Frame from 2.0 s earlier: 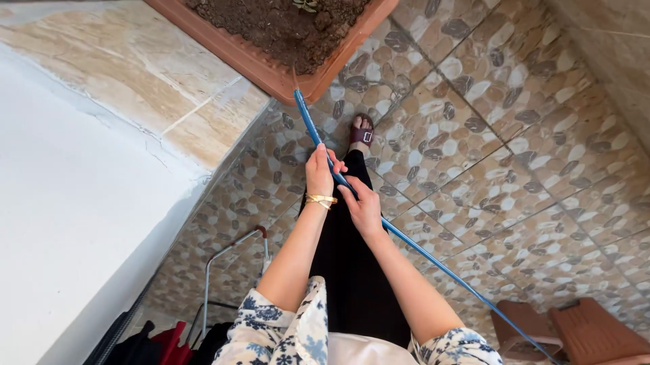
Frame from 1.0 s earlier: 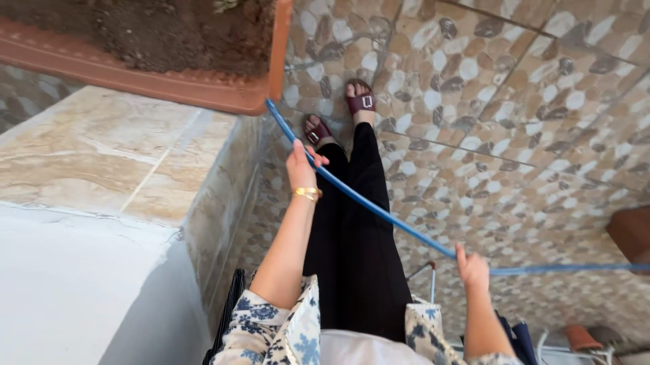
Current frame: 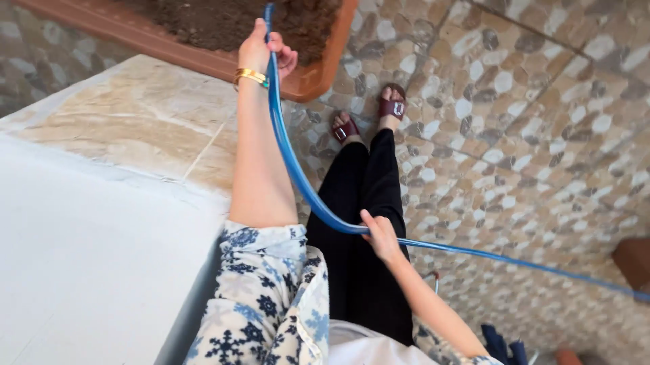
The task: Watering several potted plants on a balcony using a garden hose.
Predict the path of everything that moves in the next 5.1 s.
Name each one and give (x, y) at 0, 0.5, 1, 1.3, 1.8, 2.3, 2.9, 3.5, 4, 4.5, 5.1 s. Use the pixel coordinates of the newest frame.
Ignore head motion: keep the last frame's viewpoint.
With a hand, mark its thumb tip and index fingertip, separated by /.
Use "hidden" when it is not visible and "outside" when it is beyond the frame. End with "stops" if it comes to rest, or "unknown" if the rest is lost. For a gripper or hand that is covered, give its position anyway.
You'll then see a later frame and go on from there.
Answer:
blue garden hose: (347, 228) (347, 192) (363, 115) (388, 122) (420, 112) (435, 13) (440, 51) (477, 85) (522, 105) (519, 3) (506, 15)
left hand: (254, 20)/(273, 38) outside/(262, 7) (295, 37)/(327, 62) (327, 51)/(345, 55) (345, 68)/(343, 52) (352, 110)/(350, 97) (397, 19)/(390, 13) outside outside (533, 16)/(536, 29) outside
right hand: (371, 212)/(368, 239) (370, 150)/(371, 170) (325, 5)/outside (272, 27)/outside (304, 12)/(254, 9) (334, 3)/outside outside outside outside outside outside

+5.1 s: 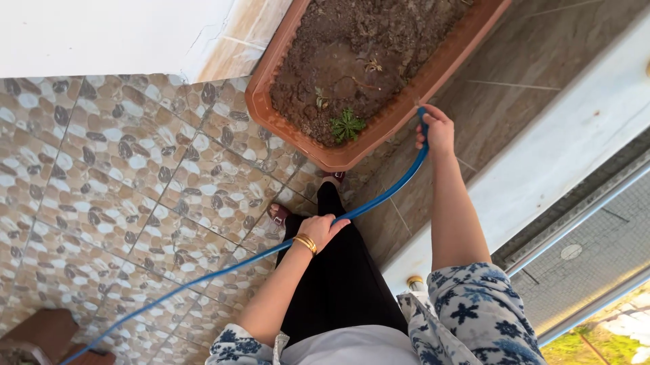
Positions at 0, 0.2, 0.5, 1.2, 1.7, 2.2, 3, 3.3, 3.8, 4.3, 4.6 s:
blue garden hose: (284, 245) (282, 241) (273, 248) (251, 253) (251, 248) (268, 240) (275, 239) (276, 238) (276, 240) (277, 235) (276, 234)
left hand: (346, 222)/(330, 227) (343, 218)/(327, 224) (331, 231)/(319, 233) (306, 242)/(295, 244) (307, 233)/(295, 235) (329, 221)/(314, 224) (334, 215)/(320, 218) (335, 214)/(319, 216) (334, 215)/(320, 216) (336, 209)/(321, 211) (335, 207)/(319, 209)
right hand: (425, 115)/(424, 105) (424, 116)/(423, 106) (405, 132)/(402, 125) (367, 151)/(363, 147) (394, 139)/(390, 135) (426, 119)/(421, 111) (440, 109)/(436, 101) (444, 109)/(440, 100) (446, 113)/(444, 105) (456, 107)/(458, 100) (459, 105)/(461, 98)

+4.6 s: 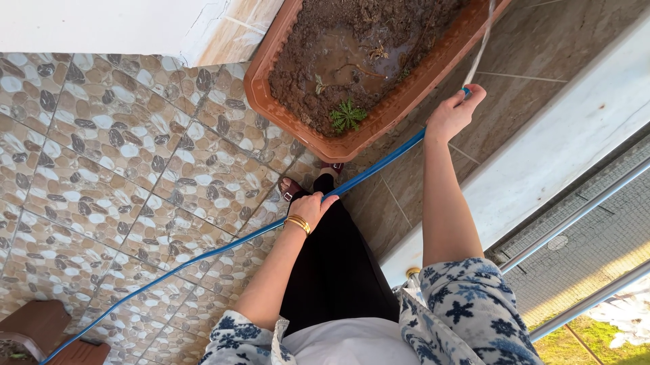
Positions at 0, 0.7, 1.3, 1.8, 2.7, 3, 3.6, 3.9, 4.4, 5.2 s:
blue garden hose: (277, 224) (287, 228) (294, 233) (293, 234) (289, 235) (290, 237) (287, 241) (284, 244) (284, 247) (277, 251)
left hand: (336, 197)/(320, 199) (351, 200)/(332, 206) (359, 208)/(340, 215) (358, 209)/(338, 216) (352, 211)/(332, 215) (353, 214)/(333, 217) (351, 218)/(331, 219) (349, 220)/(329, 221) (346, 220)/(327, 227) (340, 224)/(322, 232)
right hand: (465, 94)/(467, 87) (488, 74)/(490, 66) (490, 75)/(489, 66) (491, 84)/(490, 75) (491, 98)/(488, 91) (492, 101)/(490, 93) (487, 107)/(484, 101) (483, 110)/(481, 104) (471, 102)/(468, 95) (434, 97)/(429, 91)

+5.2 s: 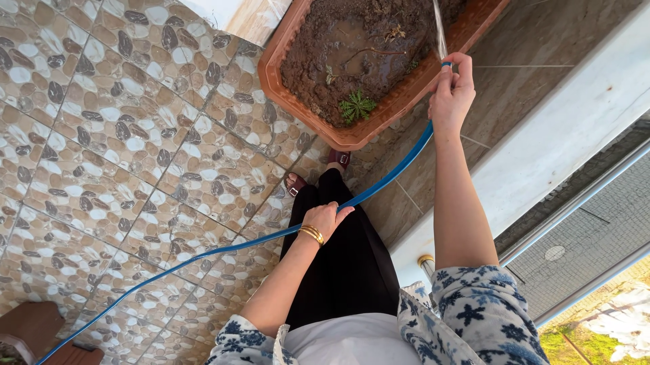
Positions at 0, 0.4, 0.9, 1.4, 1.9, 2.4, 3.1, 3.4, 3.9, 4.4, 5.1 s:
blue garden hose: (289, 230) (288, 233) (284, 233) (282, 233) (280, 220) (269, 184) (267, 177) (268, 174) (272, 173) (273, 173) (271, 178)
left hand: (350, 208)/(331, 218) (347, 211)/(329, 220) (344, 212)/(326, 221) (340, 215)/(323, 222) (338, 195)/(326, 202) (321, 159)/(309, 168) (316, 156)/(304, 165) (317, 155)/(305, 164) (319, 154)/(308, 163) (321, 153)/(309, 160) (320, 161)/(307, 170)
right hand: (449, 69)/(445, 62) (437, 72)/(431, 65) (420, 70)/(413, 63) (409, 73)/(400, 58) (380, 78)/(383, 74) (366, 85)/(365, 79) (332, 83)/(332, 78) (336, 77)/(336, 80) (335, 88)/(333, 81) (345, 101)/(341, 81) (346, 100)/(340, 82)

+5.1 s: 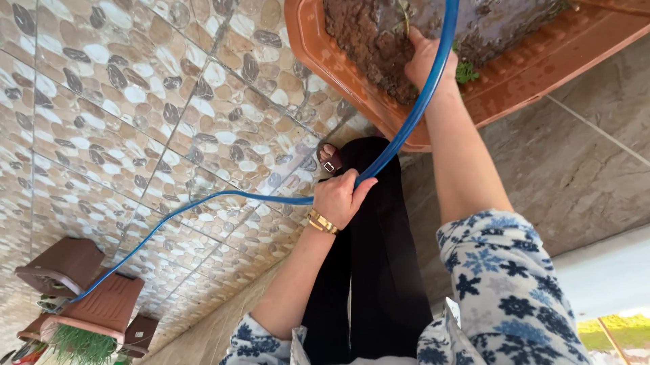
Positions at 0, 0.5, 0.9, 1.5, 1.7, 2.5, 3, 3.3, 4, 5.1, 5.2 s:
blue garden hose: (296, 201) (292, 199) (292, 223) (286, 285) (282, 294) (280, 312) (285, 308) (281, 302) (275, 270) (299, 254) (302, 250)
left hand: (372, 180)/(350, 188) (366, 179)/(346, 186) (366, 211)/(345, 215) (371, 282)/(351, 276) (369, 291)/(350, 284) (379, 305)/(358, 296) (384, 303)/(359, 294) (379, 297)/(356, 289) (360, 252)/(336, 249) (382, 211)/(359, 223) (387, 209)/(362, 221)
right hand: (419, 58)/(416, 25) (419, 17)/(424, 19) (451, 24)/(448, 34) (507, 78)/(503, 76) (520, 78)/(513, 78) (590, 65)/(580, 64) (596, 44)/(575, 63) (570, 46)/(548, 72) (473, 77)/(466, 72) (390, 123)/(394, 103) (396, 120)/(400, 103)

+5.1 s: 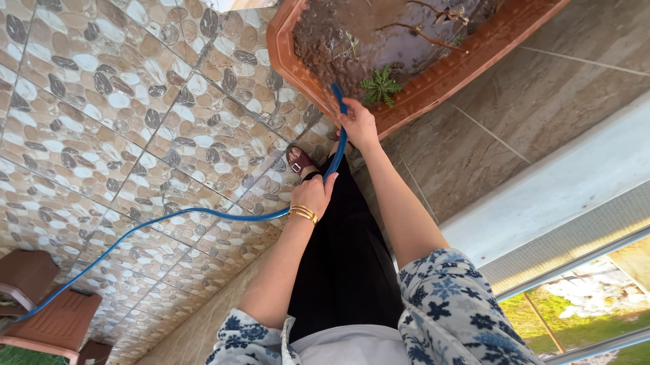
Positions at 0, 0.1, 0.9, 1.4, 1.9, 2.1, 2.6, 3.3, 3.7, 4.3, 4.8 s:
blue garden hose: (274, 215) (277, 212) (282, 217) (279, 216) (252, 224) (244, 226) (255, 238) (277, 254) (253, 270) (235, 267) (234, 274)
left hand: (337, 175)/(321, 190) (340, 173)/(323, 188) (352, 187)/(334, 197) (229, 222)/(231, 235) (230, 241)/(220, 245) (224, 244)/(214, 249) (192, 259)/(177, 269) (192, 289)/(180, 294) (192, 291)/(181, 300) (193, 292)/(184, 292) (196, 289)/(187, 288)
right hand: (342, 115)/(344, 102) (346, 114)/(349, 102) (359, 120)/(361, 109) (404, 87)/(400, 68) (436, 19)/(442, 5) (419, 35)/(432, 18) (439, 91)/(461, 51) (502, 114)/(519, 75) (524, 115)/(536, 72) (505, 78)/(526, 44) (508, 92)/(530, 55)

